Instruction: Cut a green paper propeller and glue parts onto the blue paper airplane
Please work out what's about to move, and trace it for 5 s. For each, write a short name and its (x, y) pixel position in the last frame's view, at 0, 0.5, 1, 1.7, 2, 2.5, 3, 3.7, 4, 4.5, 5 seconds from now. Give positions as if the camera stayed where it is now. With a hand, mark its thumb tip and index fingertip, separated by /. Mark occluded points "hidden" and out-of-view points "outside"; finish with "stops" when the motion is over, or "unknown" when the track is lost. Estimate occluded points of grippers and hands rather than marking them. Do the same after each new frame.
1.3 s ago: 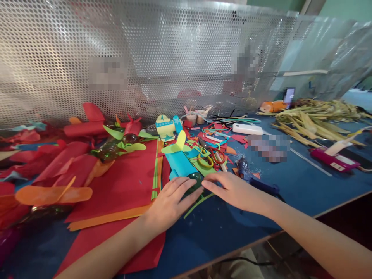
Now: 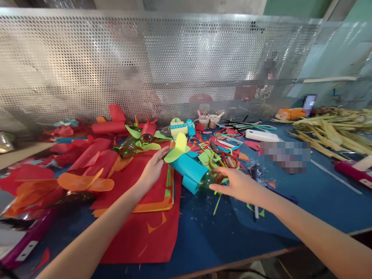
blue paper-covered bottle airplane with green tail: (191, 169) (190, 156) (191, 157) (190, 155) stops
dark blue hot glue gun: (267, 187) (267, 187) (267, 187) (267, 187) (267, 188) (260, 169) stops
cream-white pen: (239, 172) (239, 172) (239, 172) (239, 172) (239, 172) (239, 172) (239, 172) (249, 194) (251, 199) (223, 206) (228, 180)
left hand: (165, 161)/(170, 147) (175, 166)/(171, 148) (174, 167)/(170, 152) (170, 166)/(164, 143) (170, 166)/(163, 146) (167, 161)/(164, 146) (199, 191)/(211, 181) (205, 202)/(211, 179) (205, 202)/(210, 181) (202, 197)/(209, 179) (209, 198)/(209, 189)
right hand: (210, 186)/(210, 174) (217, 156)/(208, 146) (213, 173)/(209, 170) (253, 156)/(260, 161) (268, 196)/(264, 179) (269, 175)/(258, 167) (239, 157)/(241, 160) (245, 169)/(241, 171) (239, 185)/(237, 181) (227, 210)/(212, 190) (213, 180)/(218, 183)

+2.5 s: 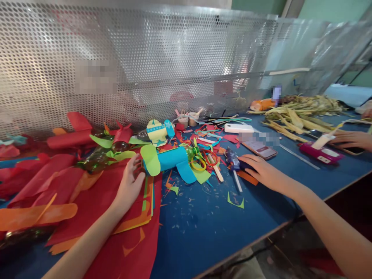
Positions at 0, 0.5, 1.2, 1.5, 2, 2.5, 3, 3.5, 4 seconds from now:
cream-white pen: (217, 171) (217, 171) (227, 193) (231, 196) (201, 213) (206, 182) (201, 189) (202, 194) (218, 154)
left hand: (143, 171)/(139, 154) (178, 198)/(190, 186) (187, 208)/(191, 183) (187, 208)/(191, 184) (183, 203)/(188, 184) (190, 204)/(190, 193) (185, 200)/(189, 190) (189, 202)/(184, 210) (189, 187)/(186, 178)
right hand: (246, 168)/(236, 161) (218, 154)/(220, 157) (222, 167)/(220, 169) (220, 183)/(217, 179) (205, 216)/(191, 196) (191, 184)/(198, 186) (188, 197)/(192, 191) (187, 206)/(194, 197) (211, 148)/(216, 153)

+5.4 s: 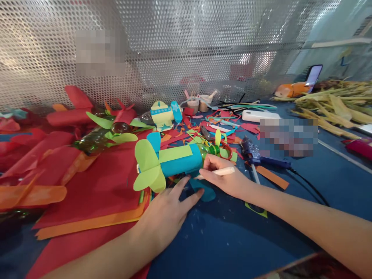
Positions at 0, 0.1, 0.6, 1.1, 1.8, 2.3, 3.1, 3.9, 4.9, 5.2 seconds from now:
right hand: (199, 173)/(209, 175) (199, 174)/(208, 175) (204, 171)/(213, 173) (205, 179)/(215, 181) (204, 173)/(213, 174) (205, 175)/(214, 176) (207, 160)/(216, 167) stops

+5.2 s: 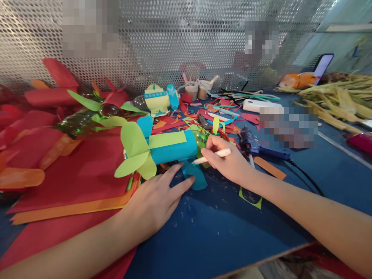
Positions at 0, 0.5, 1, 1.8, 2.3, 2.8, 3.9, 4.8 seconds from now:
cream-white pen: (212, 157) (212, 157) (218, 155) (216, 156) (216, 157) (222, 162) (295, 145) outside
left hand: (177, 190)/(192, 180) (178, 191)/(191, 180) (176, 190)/(193, 180) (172, 195)/(190, 183) (170, 196)/(190, 184) (175, 189)/(192, 179) stops
right hand: (202, 150)/(212, 156) (201, 151)/(211, 156) (209, 144)/(219, 152) (205, 142)/(212, 156) (206, 139)/(213, 159) (209, 145)/(210, 167) (286, 151)/(284, 150) (330, 193)/(351, 195)

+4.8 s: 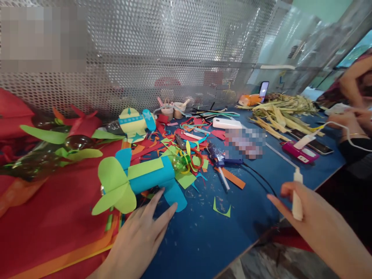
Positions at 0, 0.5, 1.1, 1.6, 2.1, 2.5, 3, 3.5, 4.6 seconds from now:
cream-white pen: (298, 194) (189, 178) (189, 184) (188, 185) (189, 184) stops
right hand: (271, 197)/(283, 196) (178, 173)/(183, 182) (174, 184)/(185, 185) (174, 184)/(185, 185) (176, 183)/(186, 184) (176, 183)/(185, 184) stops

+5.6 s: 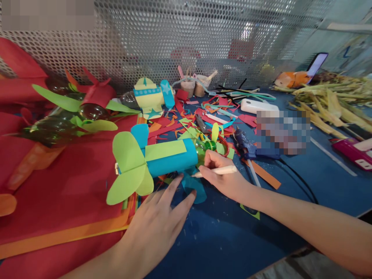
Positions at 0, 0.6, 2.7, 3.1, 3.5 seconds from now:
left hand: (181, 207)/(193, 193) (181, 206)/(193, 193) (179, 248)/(189, 224) (169, 207)/(195, 192) (169, 207)/(195, 191)

